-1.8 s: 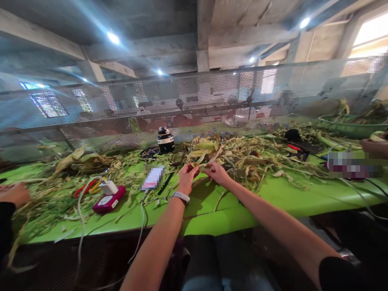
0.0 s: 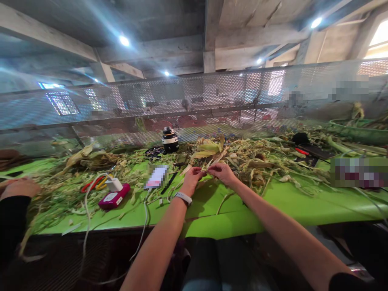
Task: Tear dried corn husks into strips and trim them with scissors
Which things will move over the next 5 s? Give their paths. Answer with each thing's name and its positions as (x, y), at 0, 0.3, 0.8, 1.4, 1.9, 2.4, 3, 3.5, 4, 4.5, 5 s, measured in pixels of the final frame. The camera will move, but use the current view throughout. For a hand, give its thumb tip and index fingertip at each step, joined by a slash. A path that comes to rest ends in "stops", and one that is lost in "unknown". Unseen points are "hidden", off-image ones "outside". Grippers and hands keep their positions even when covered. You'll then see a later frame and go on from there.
thin corn husk strip: (204, 171) (206, 170) (207, 169) (207, 169) (207, 168) (214, 173) (215, 175) (210, 170) (208, 167) (207, 166) (206, 165)
left hand: (208, 171)/(201, 170) (208, 171)/(200, 170) (207, 170)/(199, 170) (213, 173)/(204, 170) (212, 176)/(210, 173) (218, 181)/(214, 183) (222, 184)/(213, 188) (214, 172)/(214, 178) (212, 170)/(210, 169) (206, 164)/(206, 166) (208, 165)/(209, 166)
right hand: (207, 172)/(209, 170) (208, 171)/(211, 166) (209, 171)/(212, 166) (210, 171)/(211, 167) (208, 170)/(209, 171) (210, 167)/(212, 169) (208, 168)/(210, 171) (211, 164)/(214, 170) (213, 160)/(218, 172) (212, 162)/(217, 171) (204, 170)/(208, 176)

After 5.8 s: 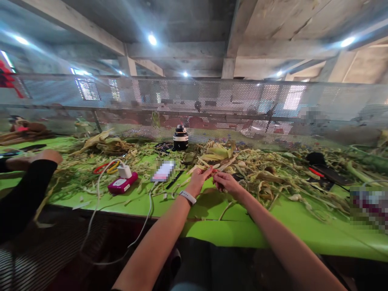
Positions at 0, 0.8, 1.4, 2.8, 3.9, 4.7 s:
left hand: (215, 169)/(215, 170) (215, 171)/(213, 174) (214, 169)/(211, 173) (214, 171)/(212, 168) (216, 172)/(214, 173) (220, 177)/(217, 178)
right hand: (211, 176)/(215, 183) (214, 173)/(219, 183) (214, 178)/(222, 187) (212, 175)/(212, 178) (218, 170)/(221, 180) (221, 168)/(222, 174)

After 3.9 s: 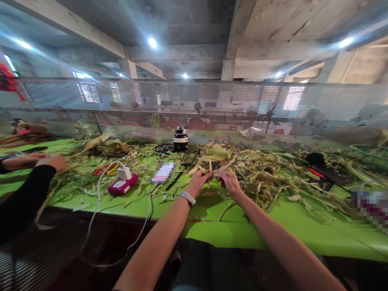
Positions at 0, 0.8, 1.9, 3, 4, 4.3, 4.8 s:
right hand: (217, 171)/(220, 181) (220, 169)/(221, 175) (223, 170)/(223, 172) (212, 177)/(210, 174) (213, 176)/(212, 179) (215, 174)/(212, 176) (218, 172)/(215, 175)

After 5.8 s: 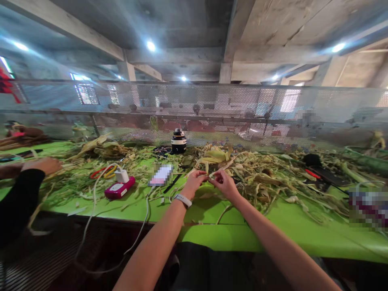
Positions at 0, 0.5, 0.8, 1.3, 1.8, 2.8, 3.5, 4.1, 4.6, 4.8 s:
left hand: (208, 178)/(207, 175) (207, 178)/(206, 175) (210, 182)/(208, 181) (211, 182)/(208, 167) (213, 177)/(210, 170) (211, 174)/(208, 172) (212, 175)/(208, 174) (216, 179)/(215, 179) (212, 176)/(210, 175) (213, 177)/(211, 176)
right hand: (210, 180)/(213, 177) (212, 181)/(212, 183) (211, 182)/(209, 183) (213, 177)/(213, 180) (215, 174)/(216, 176) (211, 176)/(212, 181) (212, 176)/(211, 179) (215, 174)/(214, 177) stops

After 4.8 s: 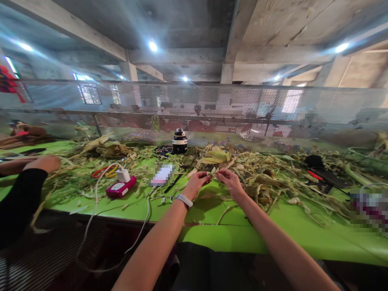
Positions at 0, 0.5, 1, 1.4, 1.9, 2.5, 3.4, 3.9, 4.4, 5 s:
thin corn husk strip: (213, 172) (214, 174) (214, 176) (214, 177) (214, 179) (216, 181) (216, 178) (216, 177) (217, 178) (214, 172)
left hand: (214, 177)/(212, 176) (215, 179)/(213, 178) (216, 180)/(213, 179) (217, 182)/(214, 180) (218, 185)/(213, 183) (219, 189)/(215, 184) (220, 186)/(215, 181) (218, 179)/(218, 178) (222, 184)/(218, 187) (214, 173)/(212, 175)
right hand: (217, 174)/(217, 174) (214, 178)/(214, 178) (215, 180)/(216, 180) (217, 180)/(216, 180) (218, 183)/(216, 184) (215, 185)/(219, 180) (215, 181)/(219, 177) (217, 176)/(220, 178) (217, 172)/(220, 178) (216, 172)/(220, 182)

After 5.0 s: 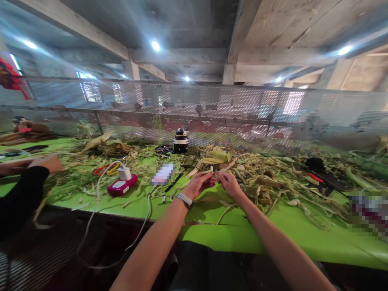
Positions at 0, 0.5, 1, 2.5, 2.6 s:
right hand: (216, 172)/(221, 182) (210, 178)/(209, 182) (209, 185)/(212, 190) (217, 172)/(220, 178) (216, 172)/(219, 178)

